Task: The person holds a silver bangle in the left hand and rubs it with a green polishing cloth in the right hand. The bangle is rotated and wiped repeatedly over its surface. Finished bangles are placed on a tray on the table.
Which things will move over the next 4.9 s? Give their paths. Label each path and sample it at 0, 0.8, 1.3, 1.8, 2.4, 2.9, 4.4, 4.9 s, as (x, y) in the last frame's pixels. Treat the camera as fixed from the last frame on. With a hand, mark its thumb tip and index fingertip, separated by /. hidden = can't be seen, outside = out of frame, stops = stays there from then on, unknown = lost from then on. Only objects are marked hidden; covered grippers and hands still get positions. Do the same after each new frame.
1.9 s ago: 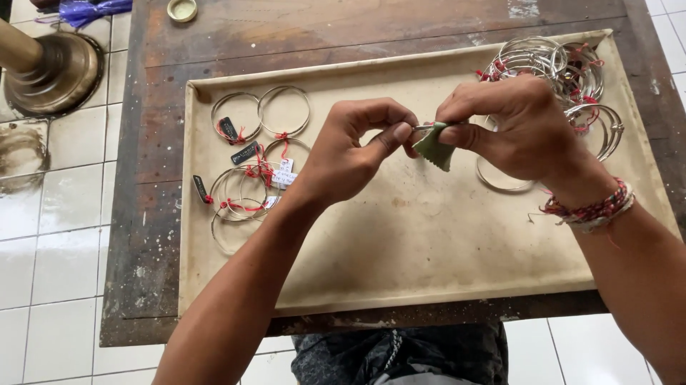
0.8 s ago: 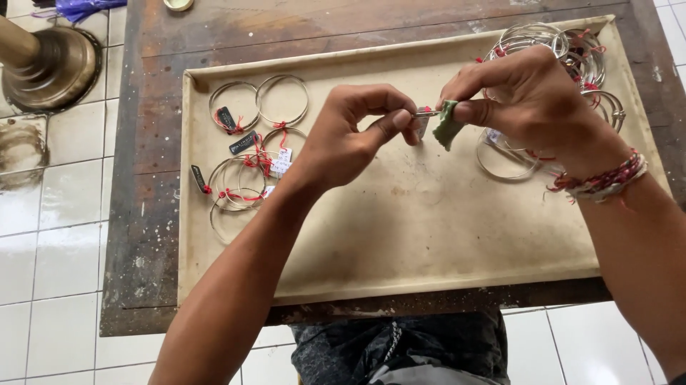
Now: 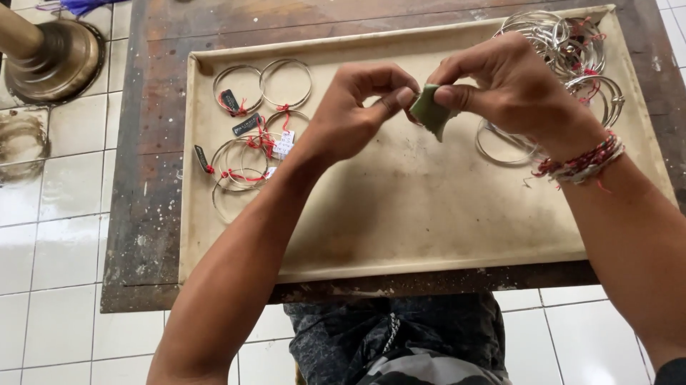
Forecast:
silver bangle with tag: (418, 95) (419, 95) (420, 93) (417, 94) (423, 95) (424, 97) (423, 77) (425, 84)
green polishing cloth: (431, 110) (432, 113) (434, 107) (429, 105) (438, 105) (425, 116) (431, 74) (431, 76)
left hand: (416, 93)/(420, 105) (418, 94)/(422, 103) (411, 91)/(412, 104) (414, 91)/(413, 103) (405, 90)/(406, 105) (419, 97)/(415, 112) (407, 83)/(411, 89) (414, 88)/(418, 103)
right hand: (430, 104)/(423, 103) (424, 105)/(418, 104) (432, 95)/(426, 101) (429, 90)/(424, 89) (440, 97)/(429, 95) (418, 106)/(415, 109) (432, 52)/(432, 48) (430, 49)/(433, 48)

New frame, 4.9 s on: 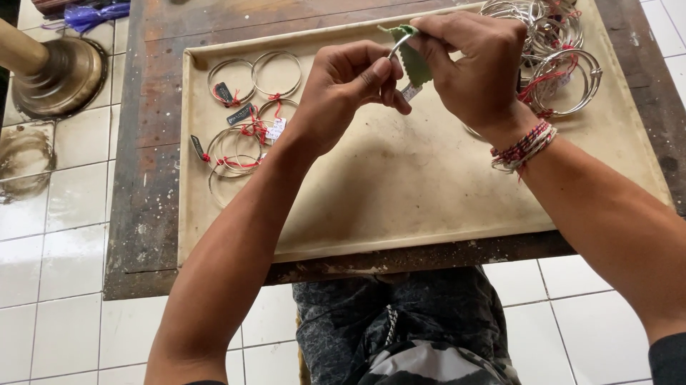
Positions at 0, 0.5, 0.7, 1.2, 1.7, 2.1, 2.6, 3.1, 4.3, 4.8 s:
green polishing cloth: (412, 55) (399, 48) (406, 47) (406, 49) (406, 48) (405, 50) (407, 46) (402, 49) (408, 43) (410, 43)
right hand: (409, 28)/(412, 27) (405, 32)/(403, 36) (413, 32)/(408, 26) (409, 30)/(414, 42) (414, 30)/(410, 34) (407, 33)/(409, 36) (418, 22)/(405, 28) (416, 30)/(404, 34) (410, 31)/(412, 34) (413, 26)/(421, 29)

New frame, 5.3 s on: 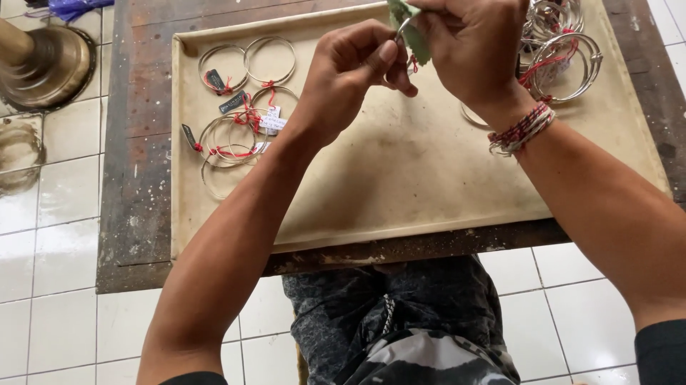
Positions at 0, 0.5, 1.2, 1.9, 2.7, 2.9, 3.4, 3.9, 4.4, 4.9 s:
silver bangle with tag: (407, 40) (409, 24) (410, 25) (408, 40) (403, 46) (403, 27) (404, 36) (405, 50) (406, 43) (411, 32)
green polishing cloth: (411, 29) (413, 28) (406, 21) (401, 22) (404, 28) (407, 29) (405, 32) (392, 24) (397, 27) (392, 16)
left hand: (399, 47)/(406, 58) (406, 47)/(415, 46) (402, 48)/(414, 57) (404, 51)/(418, 64) (396, 43)/(401, 58) (393, 37)/(406, 50) (398, 49)/(408, 62) (402, 51)/(404, 71) (409, 53)/(414, 72) (411, 55)/(422, 62)
right hand: (429, 14)/(412, 21) (409, 14)/(415, 13) (415, 14)/(415, 29) (411, 20)/(409, 22) (420, 9)/(400, 5) (407, 11)/(409, 17) (408, 19)/(406, 25) (411, 11)/(400, 16) (407, 21)/(401, 21) (398, 32)/(411, 53)

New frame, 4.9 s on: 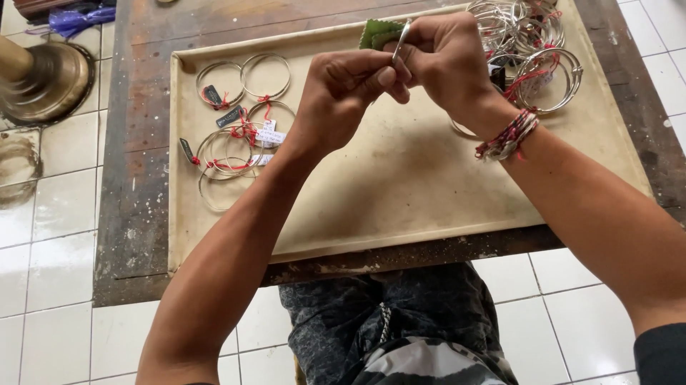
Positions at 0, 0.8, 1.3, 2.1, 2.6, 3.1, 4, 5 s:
silver bangle with tag: (399, 50) (395, 61) (387, 73) (391, 61) (391, 57) (373, 55) (390, 75) (380, 91)
green polishing cloth: (382, 34) (383, 32) (377, 48) (387, 40) (392, 43) (395, 55) (389, 52) (400, 91)
left hand: (399, 72)/(410, 78) (399, 73)/(407, 86) (392, 65)/(395, 90) (389, 65)/(399, 79) (390, 62)/(399, 72) (366, 43)/(382, 61) (387, 59)/(388, 83) (349, 98)/(382, 94)
right hand: (388, 49)/(400, 69) (385, 41)/(395, 61) (399, 35)/(383, 41) (393, 48)/(401, 57) (391, 44)/(398, 54) (393, 38)/(394, 31) (404, 34)/(386, 40) (404, 84)/(403, 76)

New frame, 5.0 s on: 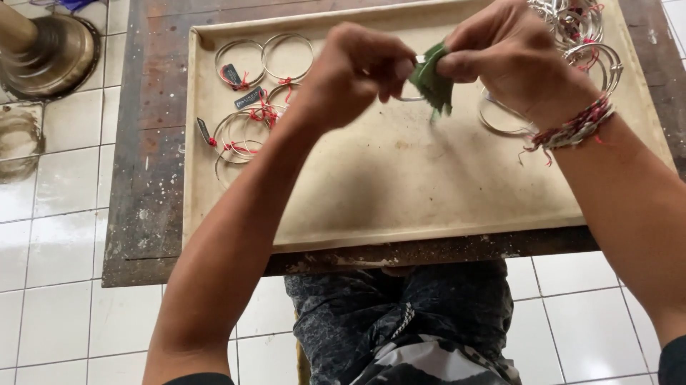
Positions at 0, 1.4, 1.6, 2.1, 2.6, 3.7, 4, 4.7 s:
silver bangle with tag: (413, 77) (423, 66) (426, 72) (424, 55) stops
green polishing cloth: (433, 78) (439, 70) (442, 81) (437, 56) (426, 60) (427, 47) stops
left hand: (378, 83)/(415, 80) (413, 53)/(415, 67) (397, 90)/(414, 100) (413, 53)/(424, 69) (416, 51)/(417, 73) (420, 54)/(425, 72) (420, 56)/(426, 71) (424, 52)/(431, 66)
right hand: (439, 71)/(436, 63) (449, 61)/(442, 62) (434, 76)/(439, 71) (432, 44)/(435, 42) (419, 40)/(423, 41) (442, 34)/(423, 31) (444, 33)/(424, 32) (441, 38)/(429, 32)

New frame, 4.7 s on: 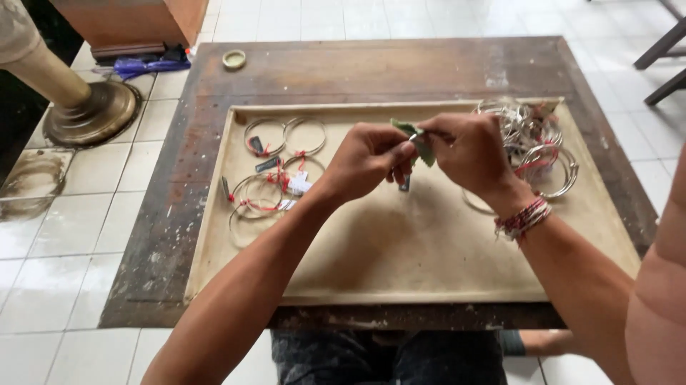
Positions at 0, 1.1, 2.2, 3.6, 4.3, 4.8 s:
green polishing cloth: (417, 140) (416, 140) (414, 136) (417, 130) (414, 136) (403, 134)
left hand: (412, 145)/(417, 157) (411, 143)/(418, 154) (409, 141)/(417, 155) (405, 132)/(414, 144) (403, 136)/(412, 152) (408, 143)/(415, 160)

